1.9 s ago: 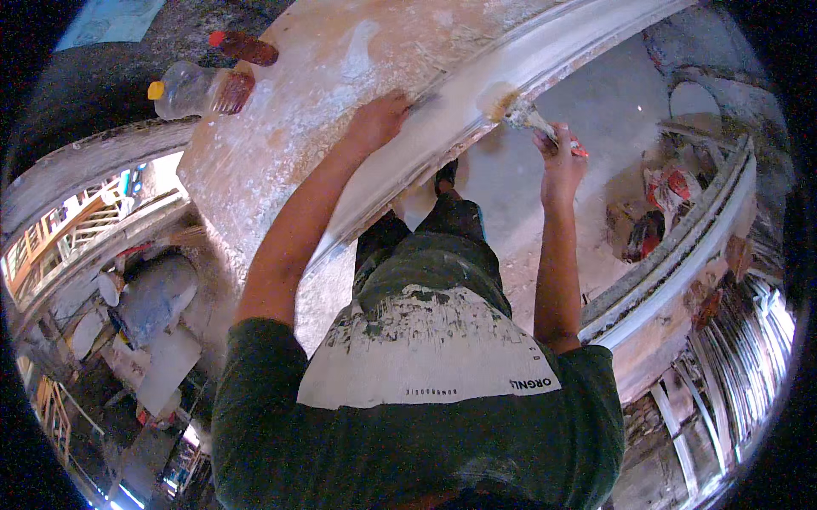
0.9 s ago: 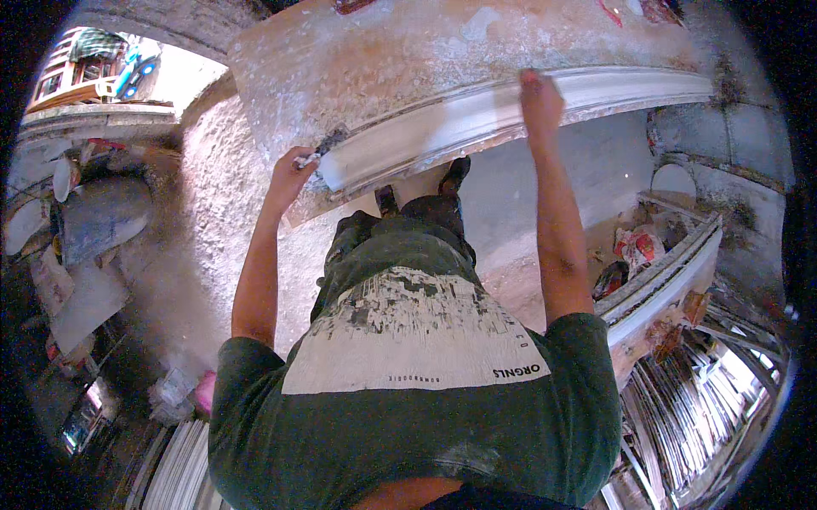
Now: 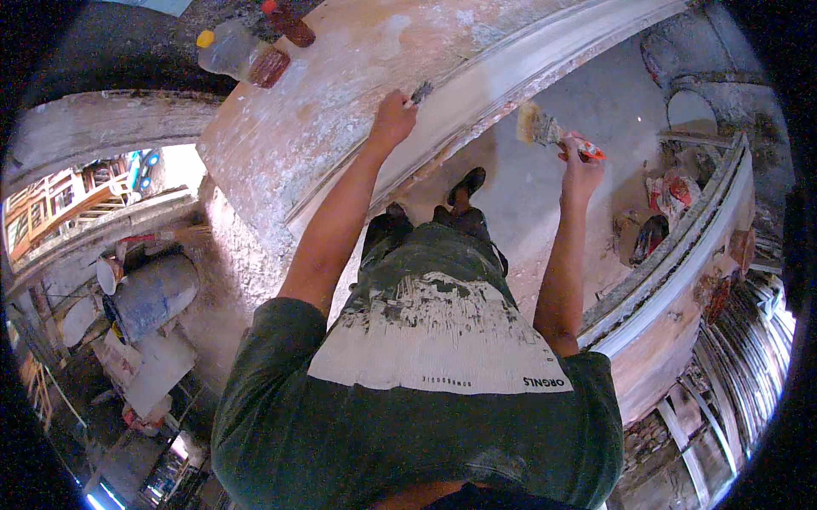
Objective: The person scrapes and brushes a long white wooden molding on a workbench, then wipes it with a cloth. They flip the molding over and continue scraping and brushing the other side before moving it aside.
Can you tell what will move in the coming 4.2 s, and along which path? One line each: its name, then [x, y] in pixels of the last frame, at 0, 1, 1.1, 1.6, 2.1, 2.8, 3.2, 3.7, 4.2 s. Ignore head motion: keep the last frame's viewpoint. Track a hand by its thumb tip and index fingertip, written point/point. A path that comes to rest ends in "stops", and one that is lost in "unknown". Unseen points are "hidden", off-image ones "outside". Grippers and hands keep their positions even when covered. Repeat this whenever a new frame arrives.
paintbrush with red-orange handle: [557, 135] [603, 155] [603, 156] [616, 152] [624, 168] [499, 74] [627, 18] [634, 25] [644, 40]
metal putty scraper: [415, 98] [327, 172] [333, 167] [433, 77] [422, 93] [475, 21] [470, 71] [530, 35] [587, 11]
left hand: [407, 113]/[399, 106] [334, 182]/[328, 177] [337, 181]/[331, 177] [436, 81]/[428, 76] [422, 107]/[413, 99] [473, 29]/[467, 27] [464, 80]/[463, 73] [526, 37]/[519, 34] [586, 13]/[577, 9]
right hand: [570, 139]/[572, 137] [611, 159]/[611, 160] [612, 160]/[612, 161] [625, 156]/[625, 154] [634, 173]/[632, 174] [514, 89]/[500, 84] [631, 22]/[630, 19] [639, 29]/[638, 25] [650, 44]/[648, 42]

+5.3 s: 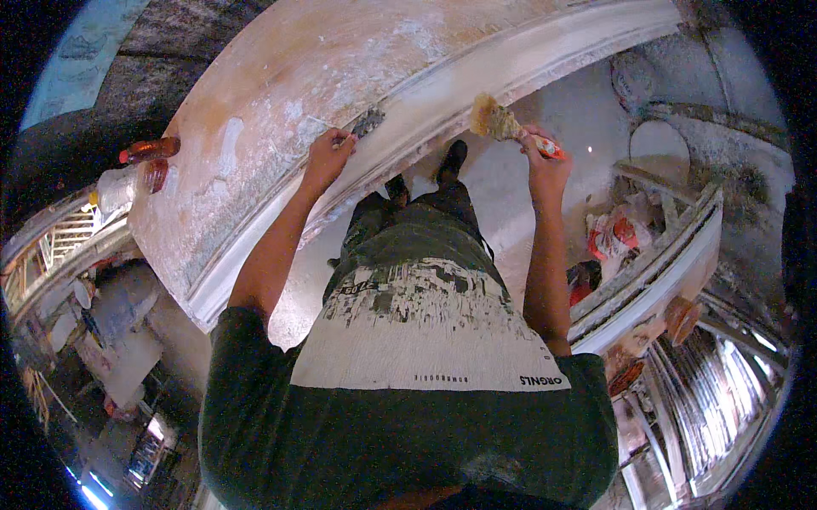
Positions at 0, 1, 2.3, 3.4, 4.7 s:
paintbrush with red-orange handle: [516, 130] [529, 129] [524, 115] [352, 118] [591, 121]
metal putty scraper: [359, 130] [390, 105] [469, 50] [274, 197] [336, 134]
left hand: [357, 134]/[351, 137] [390, 111]/[381, 119] [465, 59]/[455, 65] [275, 215]/[270, 210] [339, 148]/[332, 144]
right hand: [524, 135]/[526, 130] [538, 133]/[537, 129] [532, 120]/[531, 117] [367, 120]/[350, 120] [601, 130]/[602, 126]

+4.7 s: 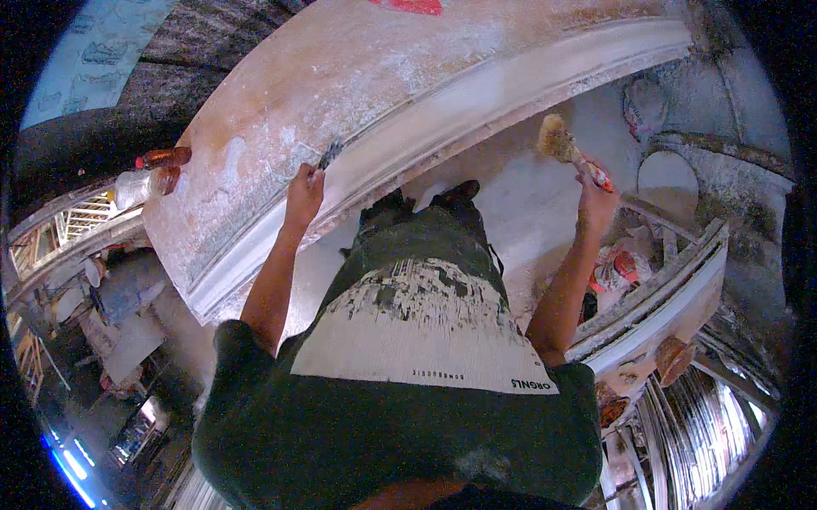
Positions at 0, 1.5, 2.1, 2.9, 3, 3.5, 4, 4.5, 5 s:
paintbrush with red-orange handle: [573, 153] [635, 164] [616, 74] [631, 65] [635, 71] [652, 79] [647, 90] stops
metal putty scraper: [324, 161] [434, 89] [509, 57] [505, 61] [459, 81] [574, 34] [584, 35] [464, 76] [493, 61]
left hand: [327, 174]/[321, 170] [430, 102]/[420, 94] [502, 70]/[502, 59] [492, 63]/[488, 57] [442, 90]/[448, 79] [565, 35]/[564, 28] [581, 43]/[575, 35] [463, 86]/[454, 82] [491, 68]/[480, 64]
right hand: [582, 163]/[586, 158] [641, 169]/[642, 168] [624, 78]/[624, 77] [637, 70]/[636, 67] [642, 77]/[642, 74] [658, 84]/[657, 81] [653, 93]/[652, 91] [642, 93]/[642, 90] [648, 96]/[648, 94]

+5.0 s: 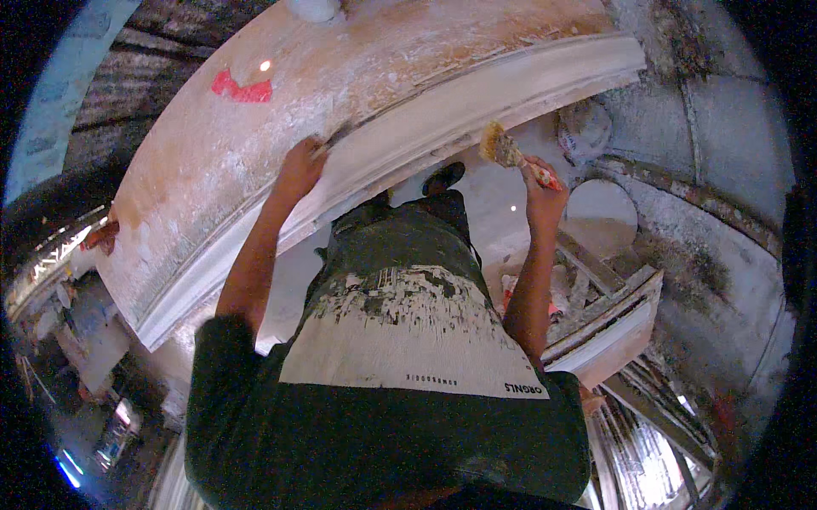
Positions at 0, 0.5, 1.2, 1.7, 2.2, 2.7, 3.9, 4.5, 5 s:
paintbrush with red-orange handle: [518, 157] [576, 160] [599, 157] [634, 120] [637, 98] [647, 81] [656, 85] [582, 34] [568, 49]
metal putty scraper: [331, 140] [478, 56] [464, 70] [573, 47] [582, 44] [578, 42] [597, 35] [438, 74] [413, 96]
left hand: [325, 153]/[319, 145] [473, 64]/[468, 52] [448, 75]/[444, 65] [560, 51]/[560, 44] [572, 48]/[573, 42] [575, 43]/[571, 37] [596, 39]/[588, 34] [451, 93]/[439, 89] [416, 110]/[409, 104]
right hand: [524, 165]/[528, 160] [580, 171]/[583, 167] [602, 164]/[603, 160] [638, 127]/[639, 123] [641, 104]/[641, 100] [653, 89]/[652, 84] [662, 98]/[663, 91] [588, 45]/[584, 36] [578, 59]/[571, 53]

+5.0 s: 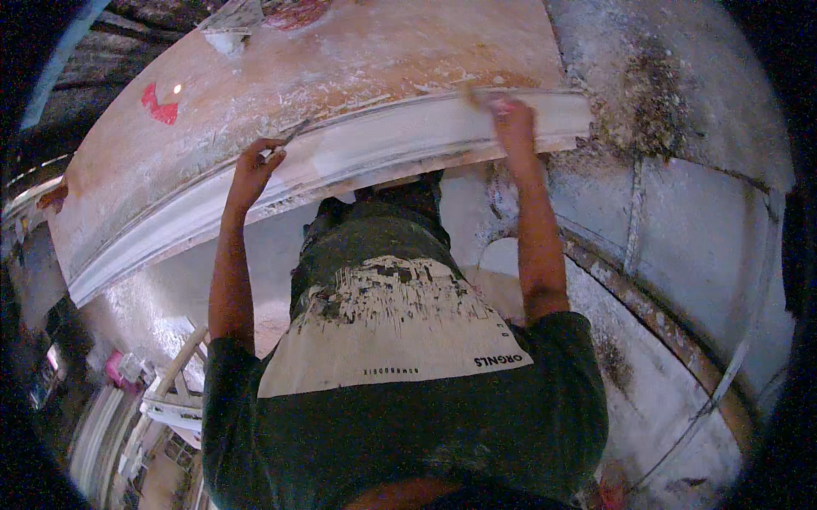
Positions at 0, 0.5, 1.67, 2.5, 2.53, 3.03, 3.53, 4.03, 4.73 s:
paintbrush with red-orange handle: [488, 102] [552, 144] [608, 175] [598, 167] [596, 161] [508, 124] [353, 188] [207, 196] [39, 185]
metal putty scraper: [286, 139] [413, 102] [453, 93] [442, 97] [429, 98] [444, 113] [321, 173] [182, 199] hidden
left hand: [283, 154]/[282, 146] [406, 111]/[398, 103] [446, 105]/[439, 98] [438, 106]/[427, 101] [430, 109]/[419, 105] [443, 132]/[434, 127] [338, 216]/[322, 200] [290, 293]/[312, 235] [54, 388]/[53, 374]
right hand: [496, 116]/[491, 107] [555, 151]/[559, 147] [610, 189]/[615, 185] [603, 181]/[603, 179] [603, 175]/[602, 173] [504, 116]/[498, 116] [325, 185]/[334, 183] [197, 208]/[203, 194] [160, 191]/[161, 179]

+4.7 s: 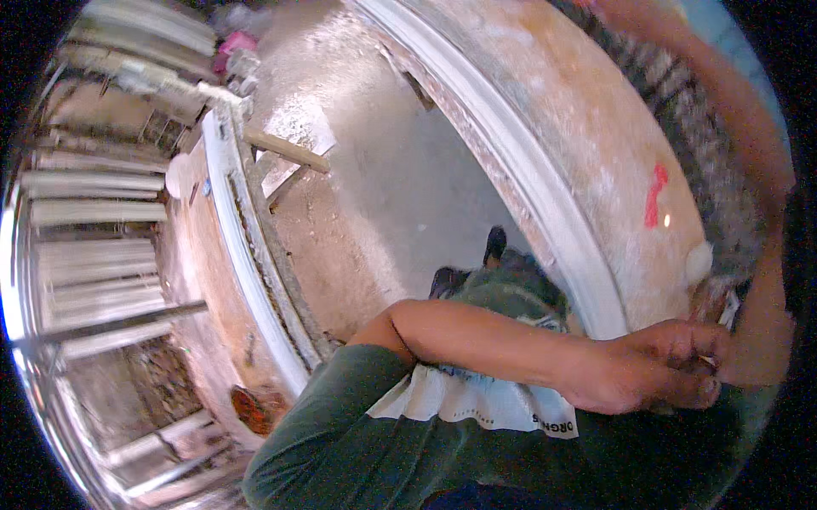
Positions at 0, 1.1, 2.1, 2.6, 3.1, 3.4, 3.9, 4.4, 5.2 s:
paintbrush with red-orange handle: [595, 5] hidden [471, 89] [390, 75] outside [418, 27] [341, 17] [452, 57] [456, 124]
metal putty scraper: hidden hidden [454, 72] [377, 80] [315, 40] [298, 30] [304, 23] [311, 17] [341, 15]
left hand: [710, 382]/[710, 375] outside [385, 124]/[393, 119] [394, 98]/[397, 90] [325, 43]/[330, 44] [306, 32]/[310, 34] [312, 26]/[317, 27] [316, 20]/[321, 23] [328, 16]/[337, 12]
right hand: [605, 232]/[610, 227] [528, 365]/[535, 367] [452, 81]/[466, 87] [378, 78]/[385, 77] outside [411, 29]/[417, 28] [340, 18]/[343, 18] [445, 59]/[448, 62] [451, 121]/[463, 129]

